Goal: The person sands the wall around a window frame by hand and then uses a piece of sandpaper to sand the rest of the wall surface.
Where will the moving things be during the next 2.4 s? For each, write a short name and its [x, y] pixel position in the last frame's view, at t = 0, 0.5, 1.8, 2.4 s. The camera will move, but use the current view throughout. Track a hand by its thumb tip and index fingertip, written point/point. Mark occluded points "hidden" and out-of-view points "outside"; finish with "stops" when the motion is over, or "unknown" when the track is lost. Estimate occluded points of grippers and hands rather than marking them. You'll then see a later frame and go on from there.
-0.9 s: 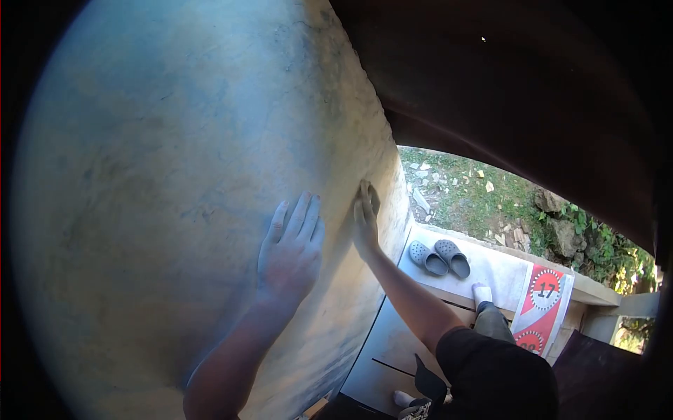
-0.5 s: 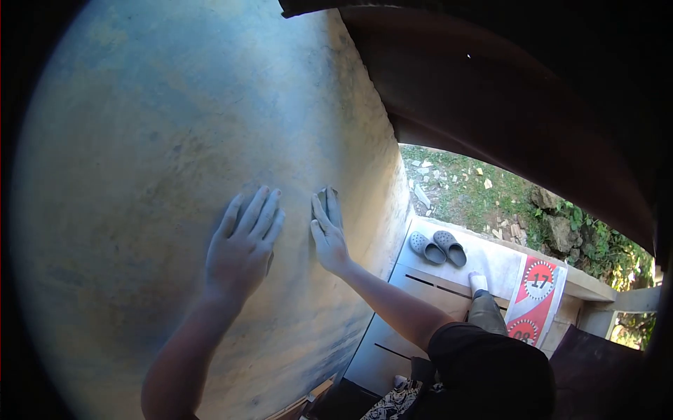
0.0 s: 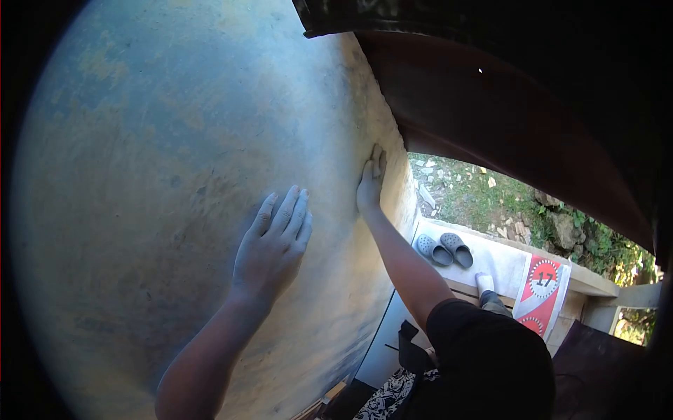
piece of sandpaper: [380, 160] [378, 145] [346, 185] [350, 155]
left hand: [294, 241]/[303, 211] [298, 237]/[302, 209] [306, 230]/[308, 207] [308, 230]/[309, 209]
right hand: [365, 161]/[367, 144] [369, 143]/[376, 129] [328, 204]/[327, 176] [334, 168]/[340, 139]

